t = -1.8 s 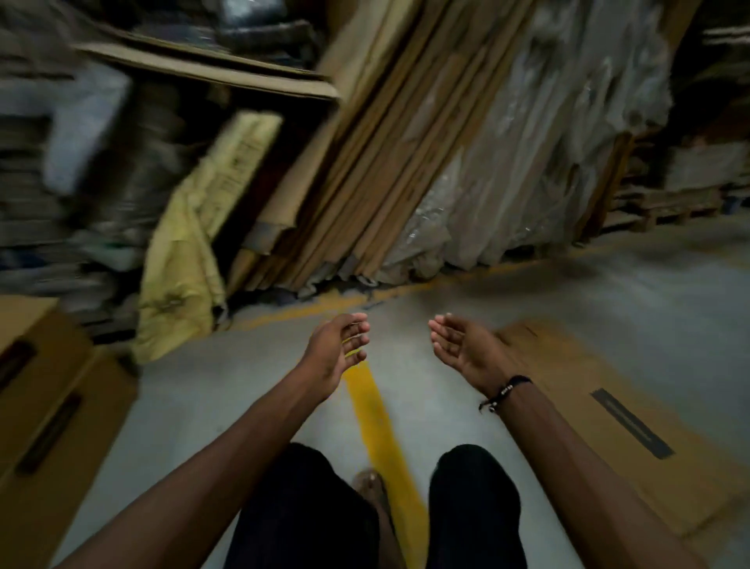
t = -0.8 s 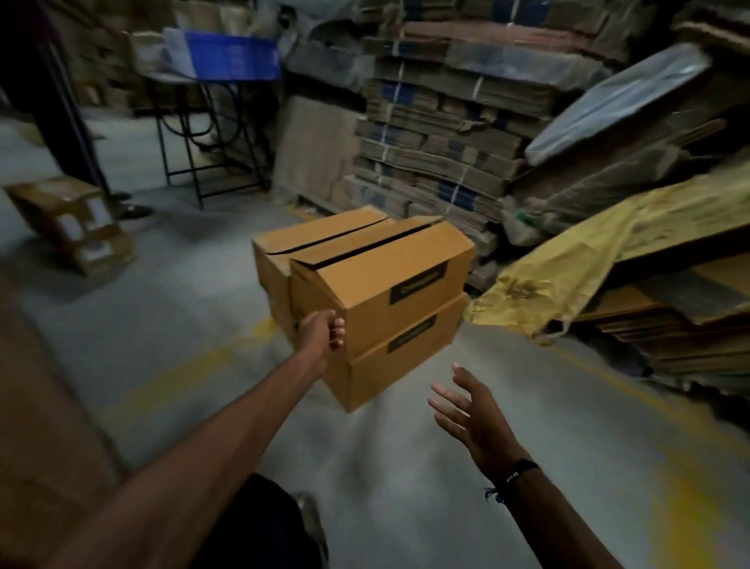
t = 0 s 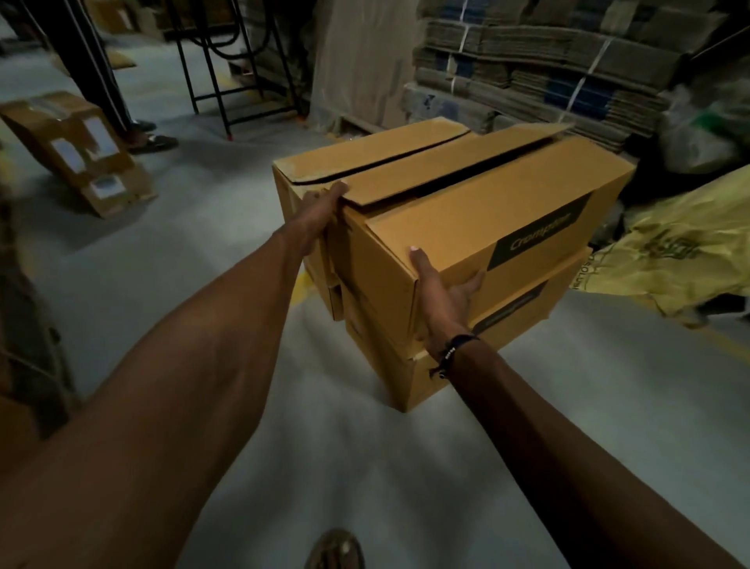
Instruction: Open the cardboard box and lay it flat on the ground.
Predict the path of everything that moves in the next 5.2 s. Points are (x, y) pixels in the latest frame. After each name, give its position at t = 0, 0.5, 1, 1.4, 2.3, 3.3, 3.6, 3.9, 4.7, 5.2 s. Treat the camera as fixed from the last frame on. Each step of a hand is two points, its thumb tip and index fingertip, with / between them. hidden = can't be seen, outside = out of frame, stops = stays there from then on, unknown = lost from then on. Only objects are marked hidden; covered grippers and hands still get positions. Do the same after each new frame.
brown Crompton cardboard box: (475, 223) (491, 217) outside outside outside outside outside outside outside outside
left hand: (348, 176)/(327, 193) (378, 187)/(349, 191) (594, 283)/(514, 252) outside outside outside outside outside outside outside
right hand: (416, 249)/(486, 273) (451, 294)/(507, 310) (724, 500)/outside unknown

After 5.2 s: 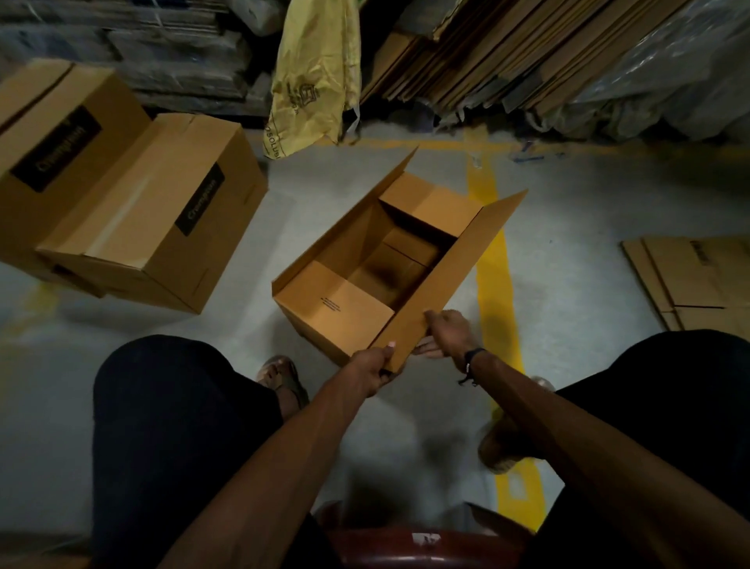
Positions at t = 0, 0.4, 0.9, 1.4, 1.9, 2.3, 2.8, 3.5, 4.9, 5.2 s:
brown Crompton cardboard box: (387, 270) (401, 275) (414, 290) (412, 289) (411, 284) (417, 281) (417, 292) (423, 297) (389, 265) (450, 240)
left hand: (397, 347)/(395, 357) (360, 353)/(351, 361) (326, 346)/(299, 345) (372, 315)/(310, 297) (362, 315)/(313, 297) (311, 297)/(307, 302) (282, 318)/(282, 317) (281, 298)/(283, 297) (483, 219)/(490, 200) (484, 138)/(486, 116)
right hand: (425, 310)/(422, 325) (495, 288)/(492, 298) (486, 341)/(515, 333) (468, 317)/(502, 288) (477, 303)/(515, 280) (542, 286)/(545, 295) (556, 308)/(558, 309) (572, 290)/(565, 315) (532, 219)/(521, 250) (613, 230)/(591, 260)

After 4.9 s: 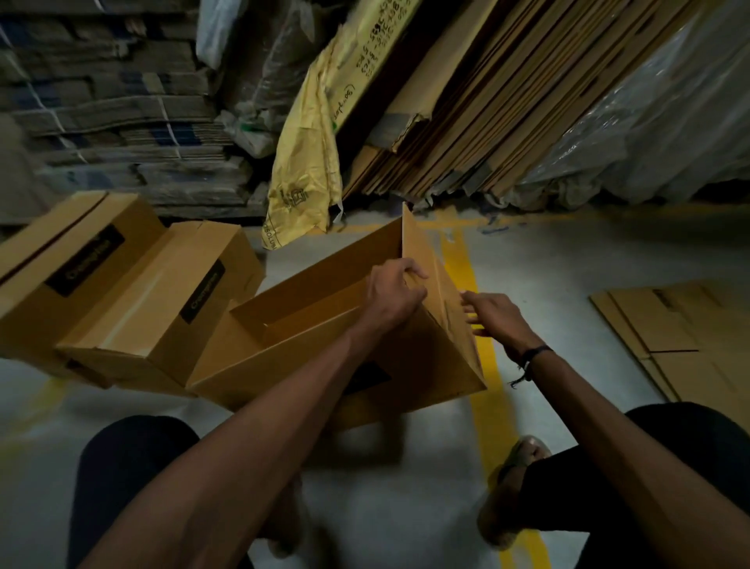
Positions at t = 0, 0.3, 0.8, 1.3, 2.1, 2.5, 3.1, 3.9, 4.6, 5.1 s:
brown Crompton cardboard box: (352, 334) (400, 310) (471, 295) (427, 280) (369, 293) (411, 300) (447, 331) (440, 349) (439, 353) (427, 336)
left hand: (423, 290)/(426, 275) (408, 232)/(407, 217) (382, 285)/(376, 276) (346, 276)/(347, 258) (301, 246)/(297, 259) (307, 264)/(318, 278) (329, 274)/(340, 312) (381, 341)/(341, 332) (376, 356)/(328, 321) (361, 335)/(326, 313)
right hand: (463, 287)/(463, 312) (531, 290)/(528, 316) (557, 251)/(554, 253) (461, 252)/(494, 229) (399, 334)/(404, 266) (407, 336)/(417, 265) (437, 366)/(429, 300) (407, 370)/(419, 371) (495, 359)/(501, 337) (506, 316)/(509, 314)

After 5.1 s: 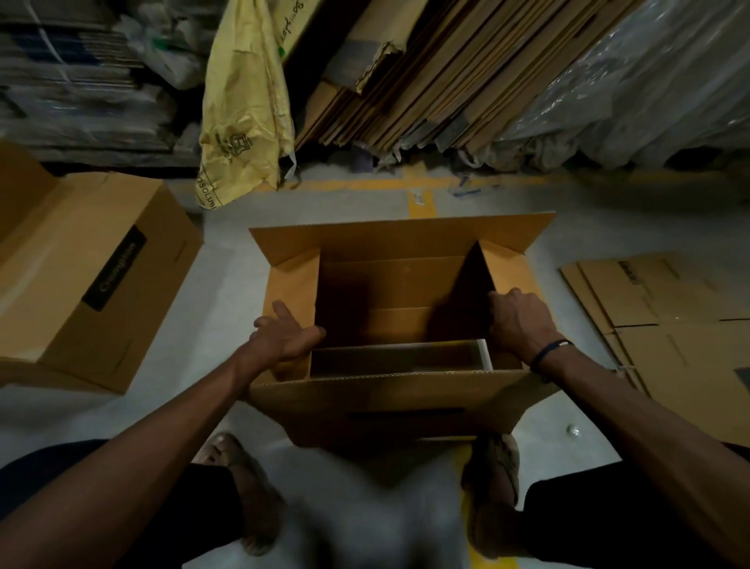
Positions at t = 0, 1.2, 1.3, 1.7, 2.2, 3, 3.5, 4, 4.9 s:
brown Crompton cardboard box: (401, 334) (369, 293) (368, 296) (357, 295) (362, 299) (353, 311) (371, 305) (606, 290) outside
left hand: (321, 333)/(276, 304) (230, 278)/(243, 280) (235, 281)/(240, 287) (320, 311)/(301, 243) (278, 301)/(277, 256) (281, 285)/(280, 280) (283, 301)/(274, 290) (423, 276)/(428, 291) (696, 278)/(688, 275)
right hand: (494, 311)/(496, 308) (523, 263)/(531, 227) (517, 262)/(528, 224) (515, 258)/(528, 220) (506, 257)/(534, 220) (401, 247)/(413, 268) (409, 290)/(413, 284) (577, 305)/(588, 304) outside

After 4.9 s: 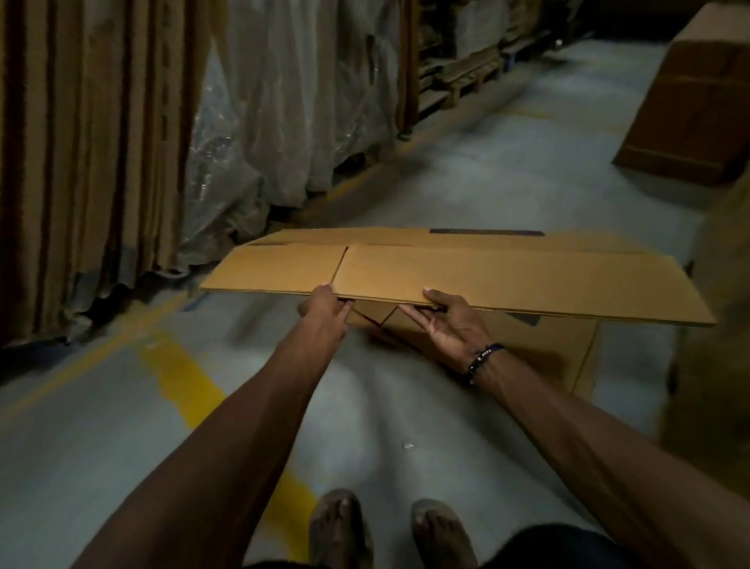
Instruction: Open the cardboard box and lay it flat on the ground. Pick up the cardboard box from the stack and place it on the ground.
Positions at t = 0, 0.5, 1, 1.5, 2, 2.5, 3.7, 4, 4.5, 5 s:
brown Crompton cardboard box: (451, 272) (447, 302) (440, 322) (343, 350) stops
left hand: (334, 291)/(336, 287) (382, 322)/(376, 312) (391, 346)/(378, 349) (377, 320)/(393, 332) (331, 294)/(350, 302) outside unknown
right hand: (419, 296)/(424, 291) (422, 326)/(425, 324) (426, 356)/(426, 359) (441, 337)/(435, 347) (457, 281)/(438, 286) (145, 307)/(107, 313) unknown

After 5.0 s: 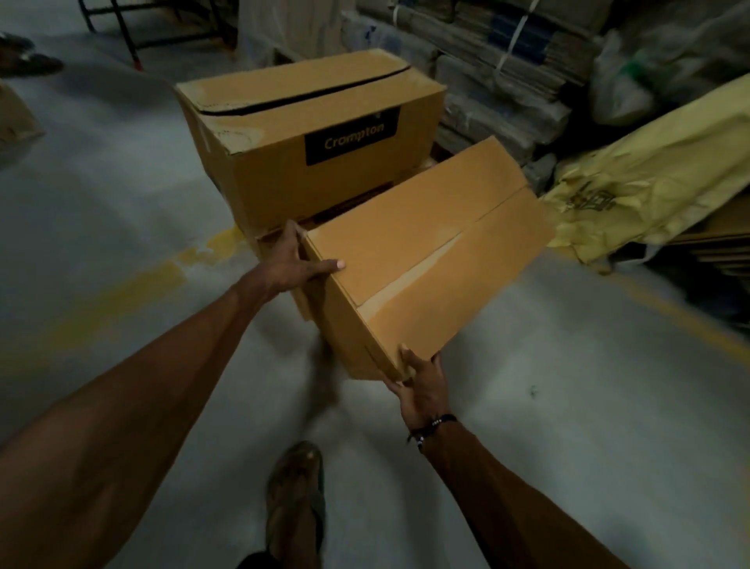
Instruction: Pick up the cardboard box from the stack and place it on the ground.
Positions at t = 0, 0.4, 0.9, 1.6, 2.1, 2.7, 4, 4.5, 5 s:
brown Crompton cardboard box: (424, 252) (533, 346) outside outside outside outside outside outside outside
left hand: (345, 261)/(310, 239) (447, 373)/(393, 339) outside outside outside outside outside outside outside
right hand: (395, 352)/(421, 338) (550, 499)/(582, 468) outside outside outside outside outside outside outside

